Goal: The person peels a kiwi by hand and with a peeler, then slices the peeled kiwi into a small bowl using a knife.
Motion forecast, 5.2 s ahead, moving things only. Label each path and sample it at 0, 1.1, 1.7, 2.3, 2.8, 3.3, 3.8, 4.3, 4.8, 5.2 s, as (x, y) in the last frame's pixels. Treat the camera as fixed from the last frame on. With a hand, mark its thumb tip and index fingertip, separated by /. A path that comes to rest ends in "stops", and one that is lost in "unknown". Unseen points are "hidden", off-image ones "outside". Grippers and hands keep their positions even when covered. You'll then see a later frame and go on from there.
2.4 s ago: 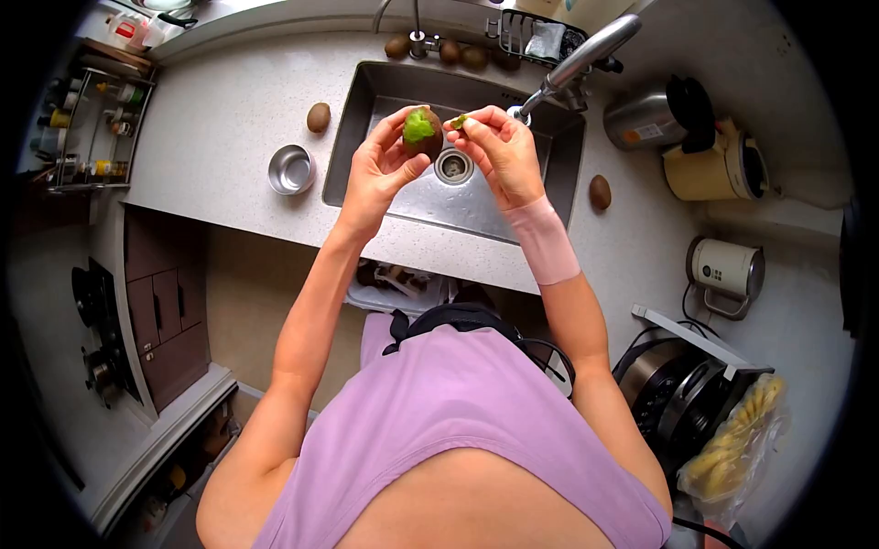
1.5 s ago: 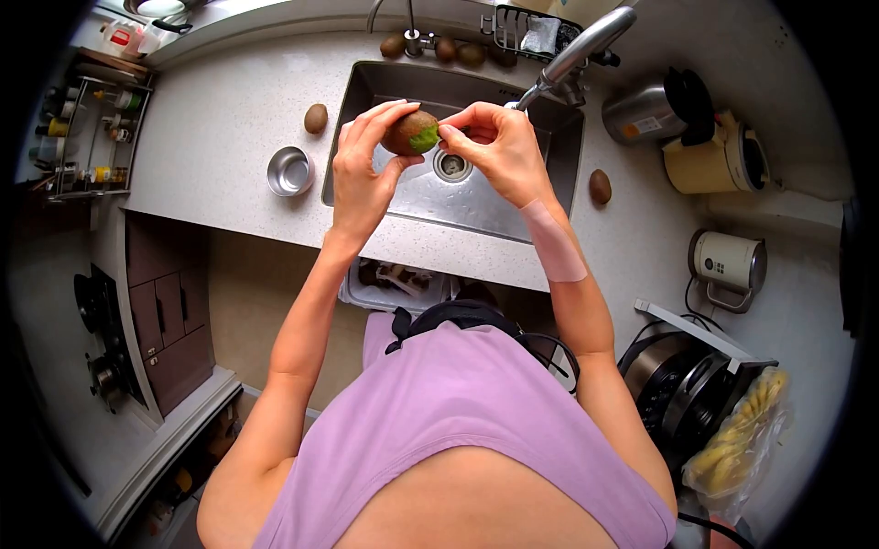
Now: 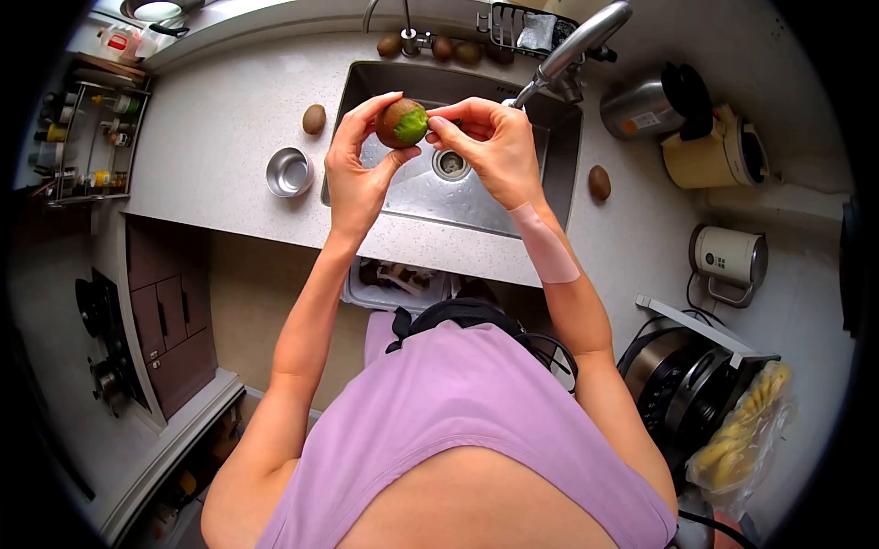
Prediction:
partly peeled kiwi: (402, 124) (429, 131) (369, 168) (409, 176) (401, 160) (365, 143) (350, 129) (340, 146) (324, 152) (325, 134)
left hand: (418, 151)/(399, 100) (437, 155)/(426, 103) (364, 190)/(375, 143) (405, 196)/(415, 156) (393, 177)/(409, 139) (353, 175)/(383, 119) (343, 163)/(364, 104) (328, 164)/(358, 116) (304, 151)/(344, 139) (302, 136)/(349, 121)
right hand: (435, 123)/(432, 115) (458, 128)/(448, 128) (408, 270)/(409, 268) (412, 295)/(415, 276) (400, 296)/(408, 273) (380, 163)/(390, 148) (360, 145)/(369, 136) (355, 158)/(369, 156) (343, 164)/(349, 166) (384, 161)/(395, 166)

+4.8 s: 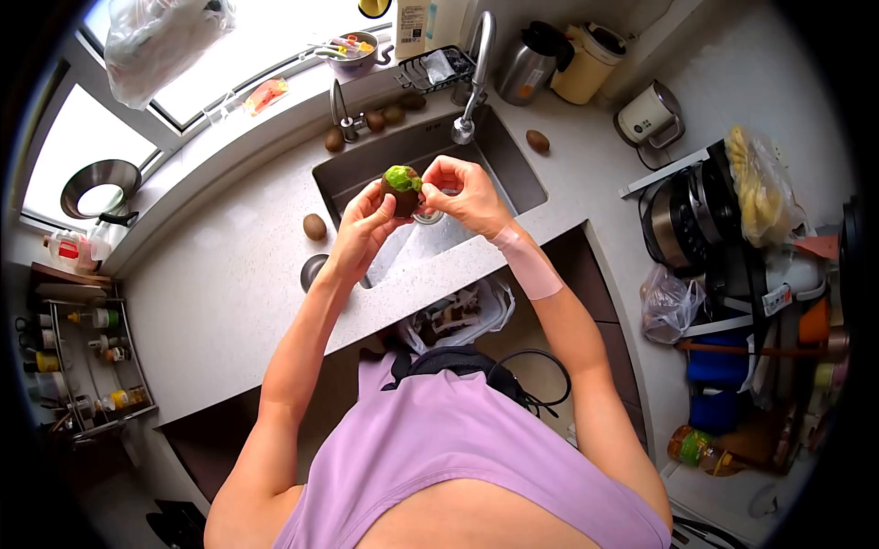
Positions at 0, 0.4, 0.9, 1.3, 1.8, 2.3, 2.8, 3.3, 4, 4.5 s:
partly peeled kiwi: (401, 189) (398, 174) (407, 170) (407, 168) (408, 170) (410, 170) (410, 173) (399, 179) (419, 187) (417, 182)
left hand: (391, 191)/(406, 178) (388, 178)/(403, 163) (414, 182)/(407, 157) (418, 182)/(406, 156) (411, 183)/(406, 155) (402, 179)/(405, 154) (401, 185)/(415, 163) (389, 190)/(403, 165) (416, 201)/(423, 171) unknown
right hand: (422, 189)/(426, 189) (446, 173)/(453, 174) (435, 162)/(432, 150) (434, 162)/(435, 150) (433, 159)/(434, 157) (435, 160)/(428, 159) (449, 161)/(430, 161) (469, 284)/(471, 280) (445, 195)/(448, 184) (437, 186)/(438, 177)

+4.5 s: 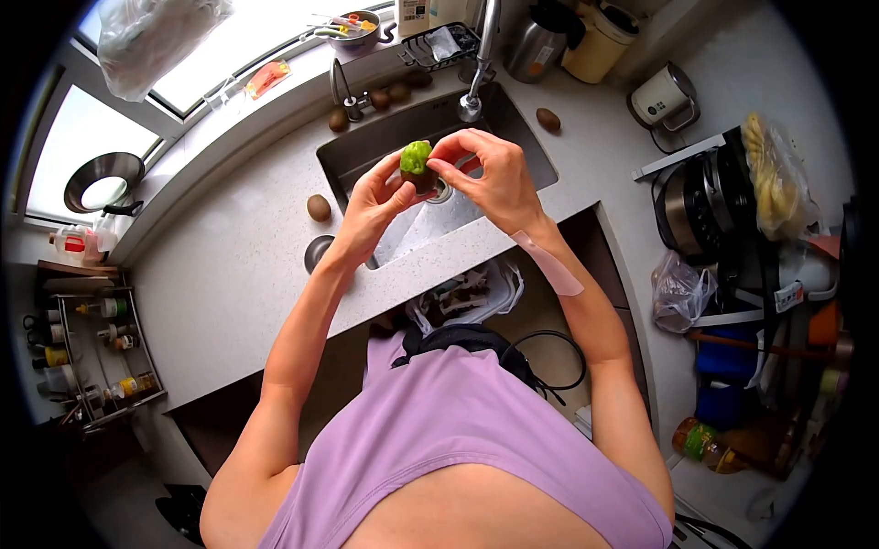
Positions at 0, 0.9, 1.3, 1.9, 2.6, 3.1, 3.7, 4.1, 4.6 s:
partly peeled kiwi: (416, 161) (413, 153) (414, 154) (422, 156) (409, 153) (400, 166) (431, 163) (512, 175) (553, 174)
right hand: (435, 165)/(437, 155) (442, 160)/(440, 149) (443, 159)/(441, 147) (443, 156)/(446, 149) (460, 174)/(463, 176) (474, 278)/(476, 278) (724, 284)/(724, 281) unknown

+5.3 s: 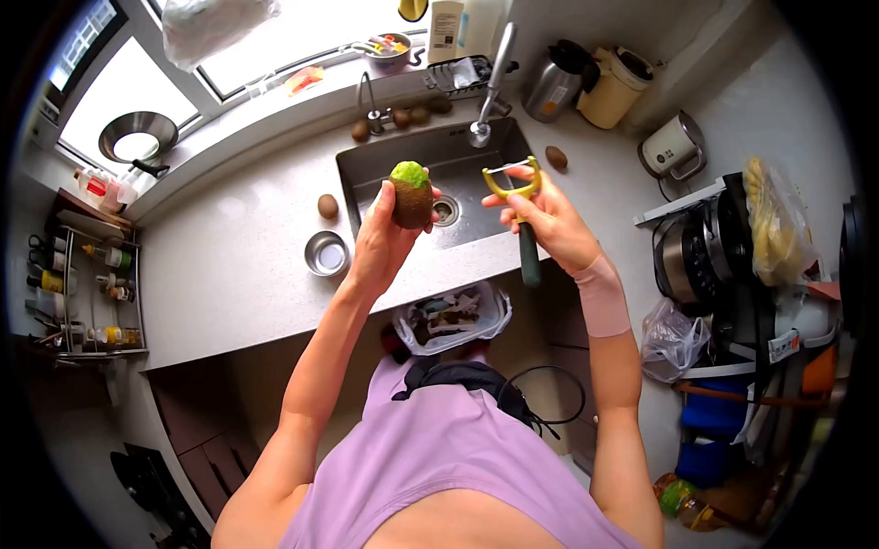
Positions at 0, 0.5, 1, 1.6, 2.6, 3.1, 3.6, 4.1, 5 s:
partly peeled kiwi: (411, 194) (365, 183) (386, 170) (395, 167) (392, 170) (395, 179) (404, 199) (411, 194) (396, 190)
yellow Y-peeler with dark green handle: (521, 210) (396, 187) (415, 173) (423, 175) (417, 193) (419, 206) (434, 220) (481, 222) (483, 289)
left hand: (382, 180)/(426, 172) (338, 167)/(378, 159) (360, 154)/(400, 146) (366, 152)/(405, 147) (359, 157)/(395, 155) (363, 172)/(398, 166) (373, 189)/(405, 186) (379, 188)/(414, 174) (360, 177)/(410, 159)
right hand: (511, 188)/(501, 174) (392, 200)/(397, 163) (415, 184)/(422, 154) (421, 187)/(434, 166) (426, 207)/(430, 181) (429, 224)/(432, 199) (432, 228)/(435, 223) (447, 227)/(460, 210) (462, 298)/(466, 286)

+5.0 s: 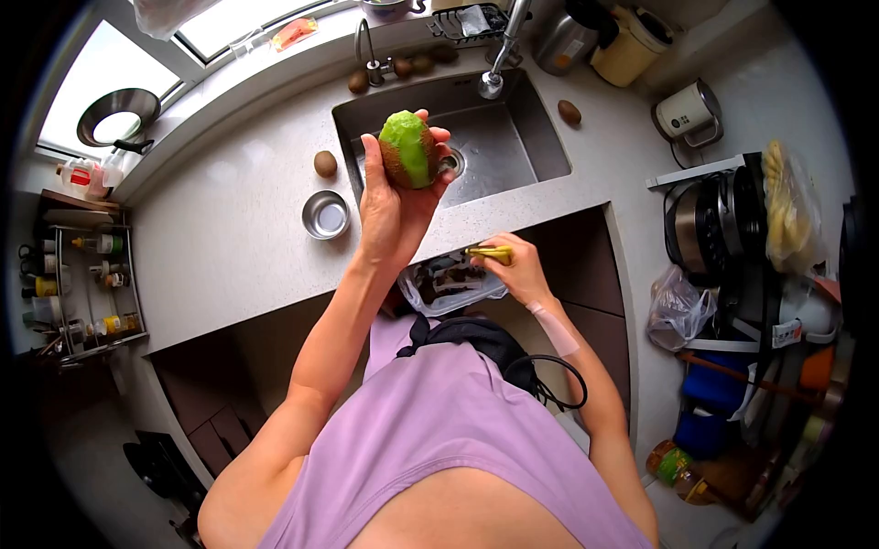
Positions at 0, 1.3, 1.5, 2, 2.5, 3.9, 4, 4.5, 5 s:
partly peeled kiwi: (408, 150) (442, 158) (441, 157) (438, 154) (437, 147) (434, 152) (433, 155) (429, 164) (452, 164)
yellow Y-peeler with dark green handle: (499, 254) (490, 180) (487, 180) (480, 180) (471, 185) (461, 206) (460, 208) (472, 203) (505, 221)
left hand: (364, 135)/(423, 114) (417, 148)/(456, 137) (417, 146)/(456, 135) (412, 143)/(454, 136) (405, 137)/(452, 131) (400, 139)/(445, 136) (398, 143)/(442, 137) (397, 157)/(432, 147) (431, 168)/(457, 158)
right hand: (476, 264)/(480, 250) (467, 200)/(491, 137) (464, 198)/(489, 138) (458, 197)/(489, 139) (452, 204)/(482, 146) (444, 219)/(474, 171) (445, 220)/(473, 170) (463, 215)/(468, 189) (475, 199)/(485, 179)

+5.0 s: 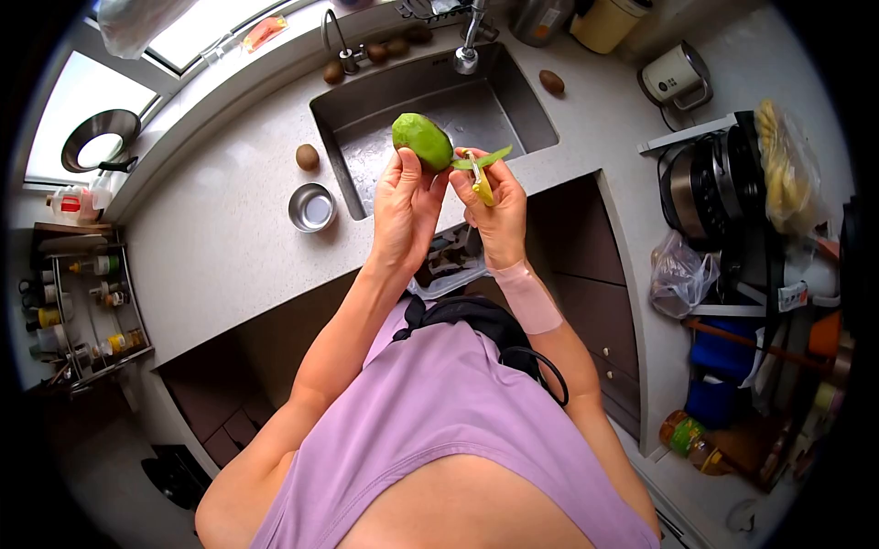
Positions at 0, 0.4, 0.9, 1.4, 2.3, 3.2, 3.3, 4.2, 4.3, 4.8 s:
partly peeled kiwi: (422, 141) (393, 135) (411, 140) (371, 145) (393, 161) (384, 155) (383, 154) (386, 144) stops
yellow Y-peeler with dark green handle: (485, 195) (481, 201) (493, 173) (485, 240) (447, 166) (428, 165) (427, 166) (423, 170) stops
left hand: (400, 147)/(428, 134) (378, 149)/(392, 116) (404, 158)/(406, 111) (361, 157)/(364, 133) (362, 152)/(399, 126) (352, 146)/(388, 118) (351, 145)/(388, 118) (354, 142)/(391, 116) (353, 141)/(390, 114) (353, 139)/(392, 122)
right hand: (450, 174)/(460, 154) (444, 193)/(446, 187) (446, 167)/(445, 162) (457, 228)/(461, 221) (439, 179)/(440, 126) (431, 171)/(424, 120) (422, 176)/(429, 125) (425, 180)/(427, 132) stops

